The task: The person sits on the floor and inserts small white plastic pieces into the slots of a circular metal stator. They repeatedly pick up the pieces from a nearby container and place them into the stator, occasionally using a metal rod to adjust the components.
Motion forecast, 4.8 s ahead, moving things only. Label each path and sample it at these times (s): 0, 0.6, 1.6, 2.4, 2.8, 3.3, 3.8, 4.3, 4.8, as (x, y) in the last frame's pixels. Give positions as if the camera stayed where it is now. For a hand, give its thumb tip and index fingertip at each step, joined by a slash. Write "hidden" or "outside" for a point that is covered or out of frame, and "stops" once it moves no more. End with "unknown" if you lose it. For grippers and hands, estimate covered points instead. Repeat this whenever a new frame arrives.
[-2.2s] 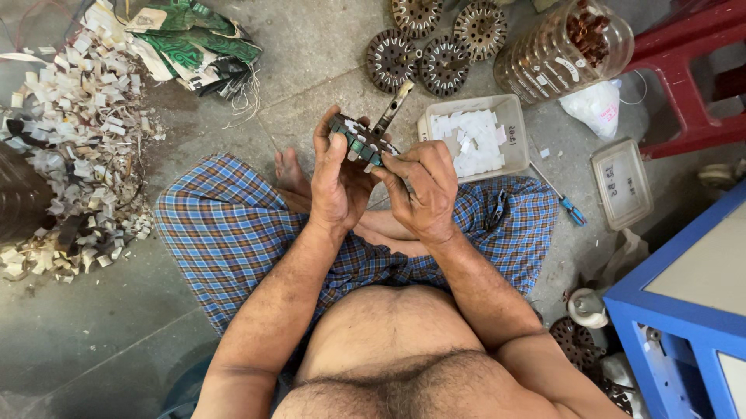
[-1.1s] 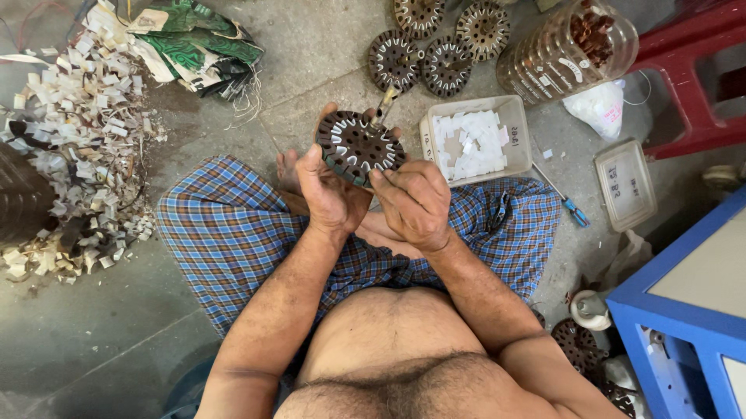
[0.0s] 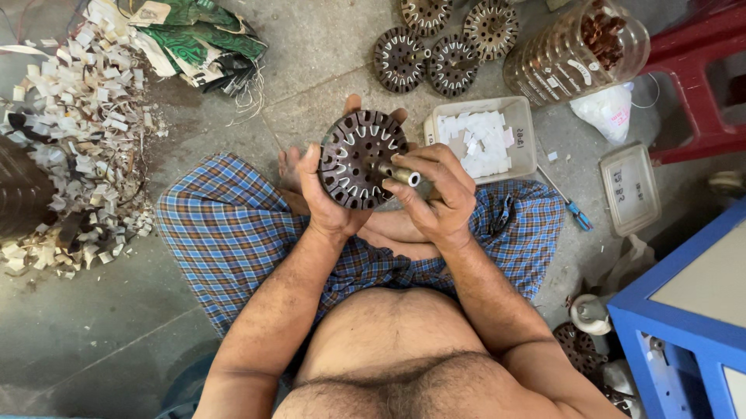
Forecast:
green-edged stator with white inserts and shaft: (362, 159) (358, 159) outside hidden hidden hidden hidden (418, 72) (418, 72)
brown pink-edged stator with shaft: hidden hidden hidden hidden (537, 290) (523, 317) (516, 379) (507, 261) (398, 175)
left hand: (308, 144)/(357, 95) (312, 148)/(350, 97) (304, 116)/(315, 110) (236, 157)/(238, 144) (186, 200)/(178, 179) (232, 176)/(230, 160) (359, 175)/(360, 164) (476, 272)/(472, 250) (394, 182)/(379, 175)
right hand: (385, 184)/(400, 159) (389, 179)/(402, 159) outside (553, 214)/(542, 171) (575, 274)/(580, 270) (541, 318)/(539, 312) (525, 381)/(517, 371) (521, 271)/(517, 246) (454, 176)/(463, 158)

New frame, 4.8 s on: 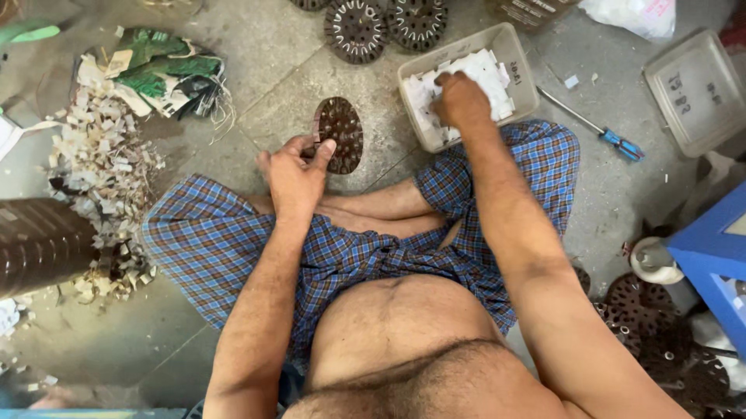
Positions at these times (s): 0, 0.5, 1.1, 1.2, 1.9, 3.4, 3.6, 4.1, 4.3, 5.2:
small white plastic piece: hidden hidden (358, 132) (346, 142) (342, 141) (334, 120) (333, 118) stops
left hand: (333, 145)/(317, 141) (334, 138)/(318, 134) (342, 147)/(335, 137) (345, 151)/(342, 143) (336, 143)/(329, 144) (337, 144)/(326, 125) (335, 141)/(322, 122) (328, 133)/(318, 124) (344, 146)/(340, 136) (332, 141)/(323, 140)
right hand: (430, 111)/(437, 84) (412, 95)/(411, 86) (366, 130)/(362, 119) (355, 144)/(352, 135) (348, 150)/(343, 133) (412, 87)/(418, 54) (409, 93)/(411, 74) (397, 91)/(388, 70) (351, 139)/(343, 103) (343, 144)/(339, 129)

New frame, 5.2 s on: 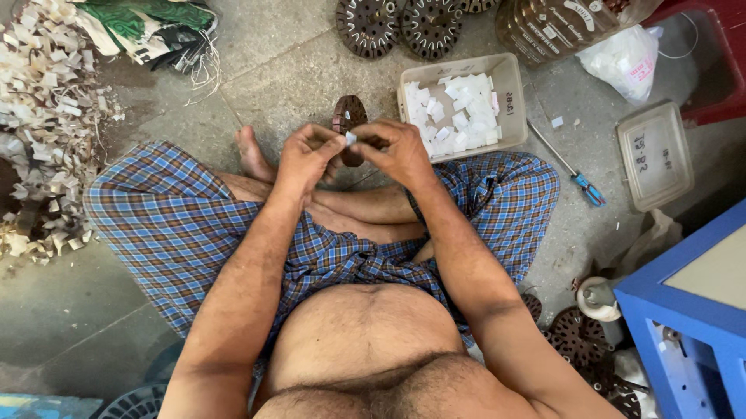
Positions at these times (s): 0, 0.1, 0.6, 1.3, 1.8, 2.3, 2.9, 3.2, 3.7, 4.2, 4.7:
small white plastic piece: (350, 139) (350, 124) (348, 123) (344, 121) (349, 113) (350, 114) hidden hidden hidden hidden hidden
left hand: (343, 141)/(334, 138) (347, 144)/(330, 131) (347, 150)/(339, 130) (351, 151)/(338, 125) (342, 131)/(334, 119) (338, 128)/(331, 119) (344, 143)/(347, 135) (349, 148)/(349, 137) (344, 142)/(336, 143) (344, 157)/(337, 139) (346, 155)/(337, 135)
right hand: (354, 147)/(353, 131) (355, 133)/(356, 121) (351, 137)/(349, 122) (401, 104)/(407, 95) (425, 132)/(431, 119) (435, 126)/(440, 122) (361, 148)/(359, 128) (362, 148)/(360, 142) (351, 159)/(348, 138) (350, 145)/(350, 134) (349, 140)/(351, 131)

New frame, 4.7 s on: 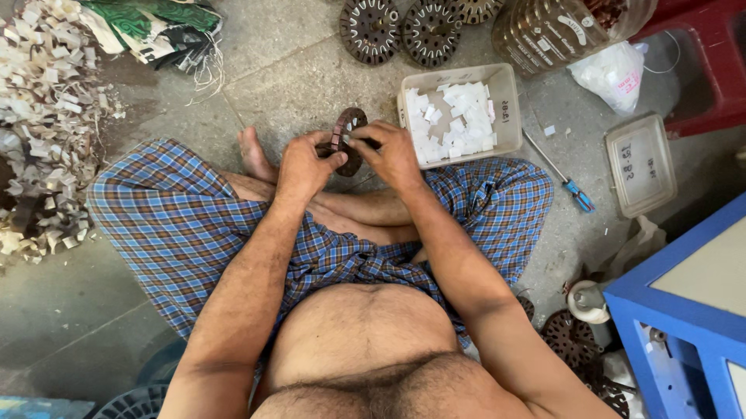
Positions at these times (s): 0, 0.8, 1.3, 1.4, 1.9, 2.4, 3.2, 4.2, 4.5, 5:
small white plastic piece: (346, 139) (344, 123) (349, 120) (349, 119) (348, 119) (349, 124) hidden hidden hidden hidden
small white plastic piece: hidden hidden hidden hidden (363, 154) (362, 152) (349, 133) (346, 125) stops
left hand: (346, 157)/(337, 137) (342, 139)/(331, 123) (342, 144)/(329, 118) (341, 144)/(328, 122) (354, 146)/(362, 148) (356, 158)/(356, 151) (347, 150)/(338, 131) (349, 152)/(337, 131) (344, 142)/(334, 123) (345, 144)/(335, 114)
right hand: (349, 142)/(352, 133) (414, 142)/(422, 129) (432, 125)/(436, 118) (434, 120)/(437, 113) (373, 155)/(371, 144) (365, 155)/(367, 149) (352, 136)/(354, 126) (350, 133)/(353, 124) (433, 109)/(439, 98) (434, 125)/(437, 115)

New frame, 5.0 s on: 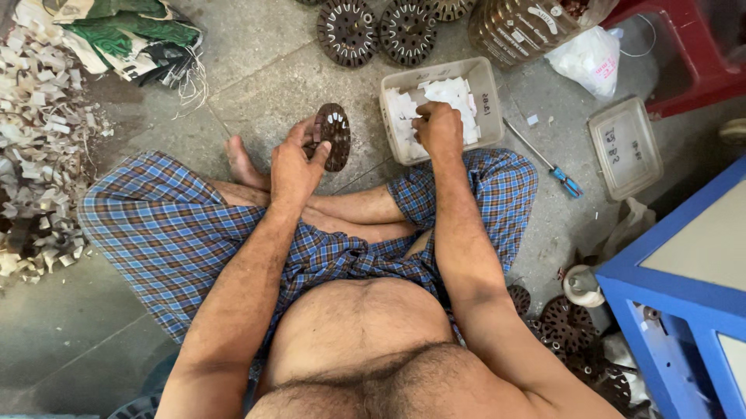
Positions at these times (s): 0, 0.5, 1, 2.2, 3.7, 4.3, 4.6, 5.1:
small white plastic piece: hidden (349, 150) (341, 149) (330, 137) hidden hidden hidden hidden
left hand: (328, 145)/(316, 116) (331, 136)/(340, 139) (335, 152)/(335, 148) (326, 155)/(319, 137) (306, 136)/(310, 127) (335, 147)/(333, 139) (337, 158)/(335, 143) (331, 152)/(325, 152)
right hand: (416, 122)/(419, 112) (357, 154)/(357, 141) (347, 152)/(346, 145) (334, 143)/(338, 128) (398, 129)/(404, 124) (340, 153)/(339, 142) (345, 154)/(346, 148) (339, 167)/(337, 152)

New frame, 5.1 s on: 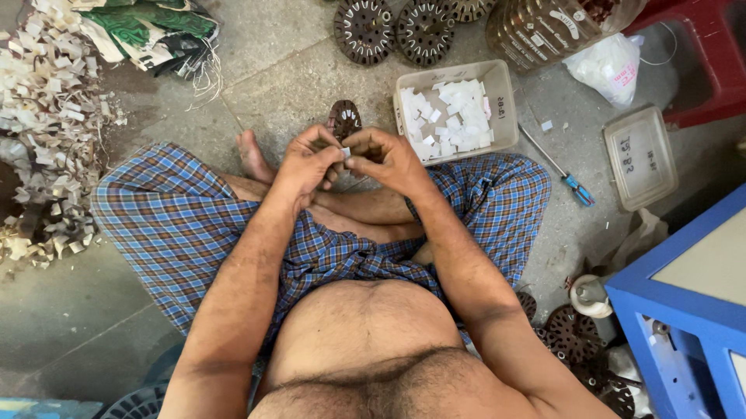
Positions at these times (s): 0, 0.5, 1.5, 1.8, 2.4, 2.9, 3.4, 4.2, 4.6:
small white plastic piece: (345, 152) (347, 125) hidden hidden hidden hidden hidden hidden hidden
left hand: (344, 149)/(337, 148) (340, 145)/(331, 123) (341, 152)/(327, 127) (340, 151)/(324, 118) (342, 153)/(323, 126) (341, 142)/(325, 116) (341, 140)/(350, 141) (345, 149)/(339, 149) (339, 143)/(332, 139)
right hand: (351, 164)/(350, 148) (349, 131)/(353, 123) (341, 129)/(345, 121) (344, 130)/(343, 119) (414, 107)/(417, 94) (416, 122)/(425, 111) (354, 151)/(353, 140) (348, 152)/(350, 147) (348, 149)/(348, 136)

